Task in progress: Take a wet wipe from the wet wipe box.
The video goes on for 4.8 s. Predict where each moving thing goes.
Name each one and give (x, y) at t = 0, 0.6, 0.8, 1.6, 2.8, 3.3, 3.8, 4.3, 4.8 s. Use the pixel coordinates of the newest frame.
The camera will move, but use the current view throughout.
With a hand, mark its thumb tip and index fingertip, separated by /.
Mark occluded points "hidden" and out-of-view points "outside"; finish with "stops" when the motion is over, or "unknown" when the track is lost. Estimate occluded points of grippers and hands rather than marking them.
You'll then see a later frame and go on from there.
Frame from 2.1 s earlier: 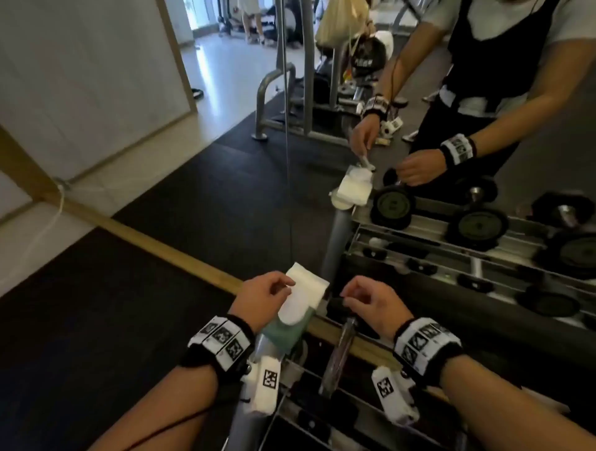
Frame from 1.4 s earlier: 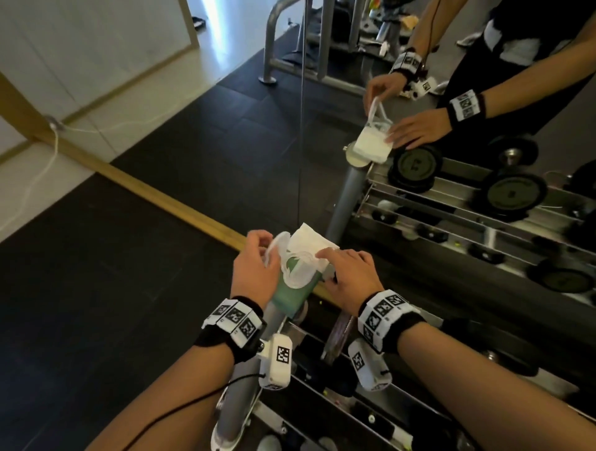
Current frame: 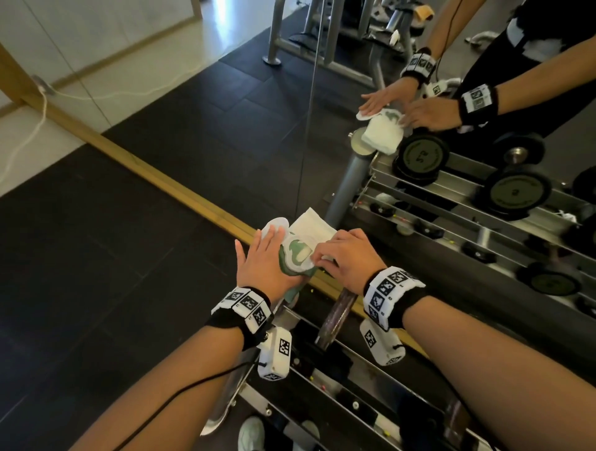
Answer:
white wet wipe: hidden hidden hidden hidden (298, 242) (332, 245) (382, 280) (378, 292) (396, 305)
left hand: (308, 272)/(281, 225) (301, 269)/(287, 225) (301, 271)/(286, 225) (300, 271)/(287, 224) (304, 277)/(287, 247) (311, 253)/(312, 250) (377, 266)/(384, 265) (361, 268)/(373, 263) (394, 311)/(397, 301)
right hand: (318, 260)/(317, 264) (301, 256)/(303, 255) (296, 253)/(302, 252) (299, 255)/(302, 254) (317, 237)/(317, 231) (349, 239)/(349, 237) (391, 296)/(406, 286) (405, 297)/(410, 302) (420, 290)/(418, 295)

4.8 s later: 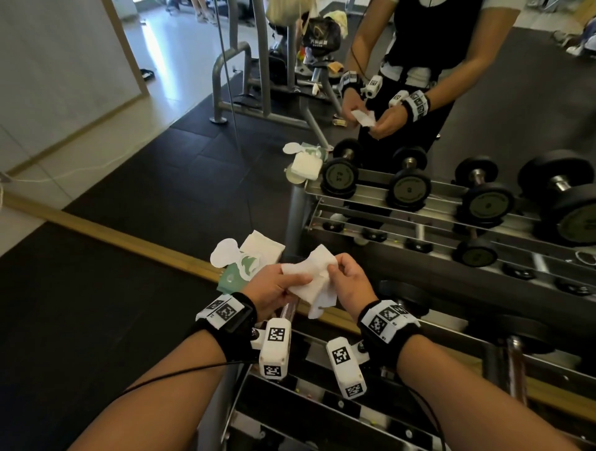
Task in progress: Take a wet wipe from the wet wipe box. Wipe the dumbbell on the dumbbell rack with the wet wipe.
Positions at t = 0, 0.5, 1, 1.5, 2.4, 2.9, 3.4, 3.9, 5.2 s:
white wet wipe: (313, 279) (313, 274) (301, 287) (299, 298) (317, 311) (289, 292) (295, 311) (296, 295) (299, 322)
left hand: (308, 281)/(313, 276) (305, 287)/(299, 266) (277, 283)/(268, 265) (288, 276)/(297, 267) (284, 316)/(283, 308) (289, 336)/(278, 316) (287, 337)/(278, 320) (285, 338)/(271, 315) (281, 339)/(266, 321)
right hand: (329, 266)/(327, 269) (321, 282)/(338, 258) (353, 288)/(351, 279) (298, 309)/(297, 298) (320, 306)/(319, 288) (304, 303)/(285, 284) (305, 336)/(282, 313) (301, 322)/(287, 298) (304, 338)/(281, 318)

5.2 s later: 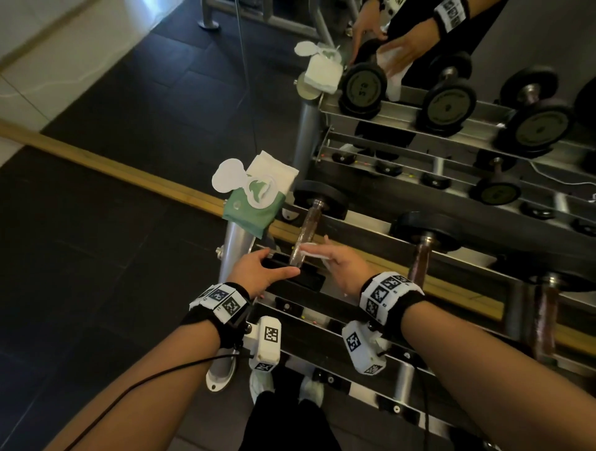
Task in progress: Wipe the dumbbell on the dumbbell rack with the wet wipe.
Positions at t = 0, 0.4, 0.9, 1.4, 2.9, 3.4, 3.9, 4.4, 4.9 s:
white wet wipe: (317, 253) (330, 252) (318, 234) (305, 260) (305, 249) (322, 238) (285, 244) (286, 219) (300, 218)
left hand: (297, 270)/(278, 252) (296, 271)/(275, 250) (297, 270)/(275, 250) (300, 270)/(275, 250) (297, 271)/(273, 248) (303, 251)/(308, 225) (274, 223)/(287, 228) (280, 211)/(285, 217) (306, 216)/(311, 217)
right hand: (321, 270)/(297, 248) (334, 241)/(333, 224) (320, 226)/(320, 208) (310, 266)/(296, 262) (313, 266)/(295, 251) (325, 222)/(312, 224) (308, 237)/(290, 234) (309, 287)/(302, 268) (314, 288)/(307, 271)

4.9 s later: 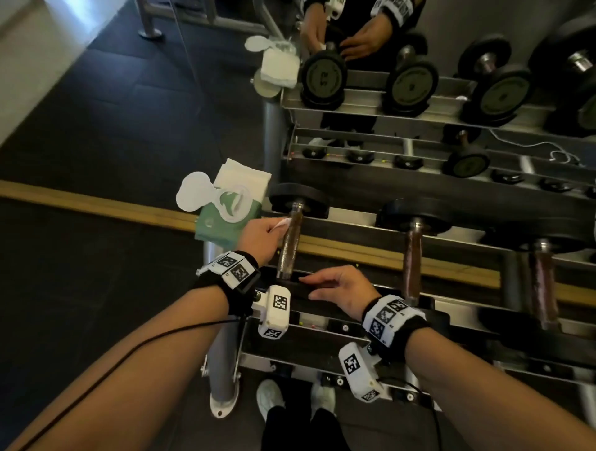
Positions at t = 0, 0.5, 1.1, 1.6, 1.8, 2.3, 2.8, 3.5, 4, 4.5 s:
white wet wipe: (281, 225) (276, 253) (274, 244) (284, 218) (287, 230) (275, 212) (282, 254) (370, 254) (412, 243) (408, 260)
left hand: (287, 222)/(293, 222) (277, 250)/(291, 248) (275, 235)/(284, 234) (279, 223)/(293, 214) (281, 246)/(298, 239) (269, 224)/(282, 211) (272, 263)/(290, 259) (364, 251)/(362, 223) (399, 251)/(414, 228) (402, 279)/(419, 261)
right hand: (309, 297)/(298, 282) (306, 303)/(296, 282) (305, 304)/(297, 284) (305, 305)/(296, 284) (305, 305)/(297, 284) (305, 305)/(296, 284) (307, 302)/(296, 283) (437, 314)/(429, 299) (437, 326)/(430, 307) (437, 325)/(429, 305)

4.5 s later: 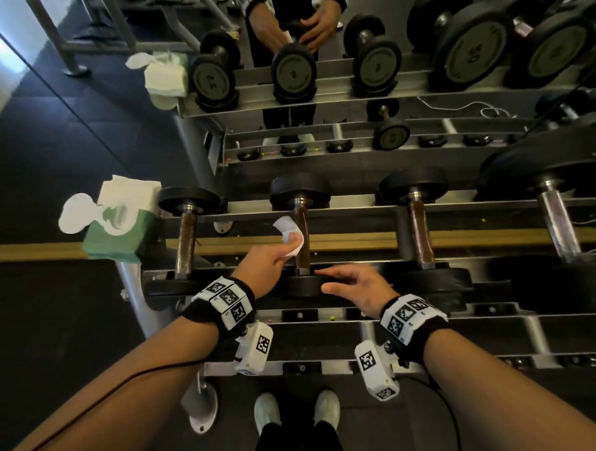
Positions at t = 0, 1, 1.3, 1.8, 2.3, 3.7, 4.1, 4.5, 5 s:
white wet wipe: (290, 235) (288, 254) (284, 215) (287, 260) (292, 216) (270, 245) (284, 235) (281, 263) (288, 245)
left hand: (286, 254)/(301, 234) (290, 260)/(302, 251) (284, 221)/(291, 207) (285, 267)/(300, 264) (289, 234)/(304, 219) (264, 246)/(277, 217) (283, 237)/(288, 209) (280, 271)/(287, 228) (283, 242)/(287, 215)

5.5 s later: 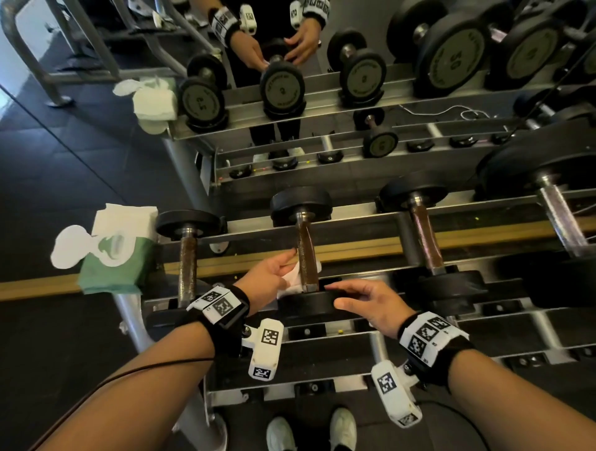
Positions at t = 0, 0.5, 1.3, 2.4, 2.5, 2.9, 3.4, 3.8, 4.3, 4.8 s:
white wet wipe: (296, 276) (289, 266) (317, 272) (308, 234) (307, 233) (315, 255) (313, 235) (329, 268) (321, 261) (334, 254)
left hand: (284, 293)/(295, 252) (286, 267)/(292, 227) (307, 254)/(298, 226) (311, 315)/(281, 273) (312, 314)/(283, 276) (311, 314)/(280, 280) (310, 315)/(290, 277) (311, 316)/(294, 282) (310, 316)/(298, 284) (313, 316)/(300, 284)
right hand: (335, 305)/(325, 287) (334, 301)/(331, 275) (312, 250)/(308, 257) (312, 240)/(301, 223) (312, 245)/(301, 223) (324, 270)/(303, 254) (311, 244)/(300, 233) (335, 275)/(314, 266) (320, 264)/(307, 242) (331, 250)/(323, 240)

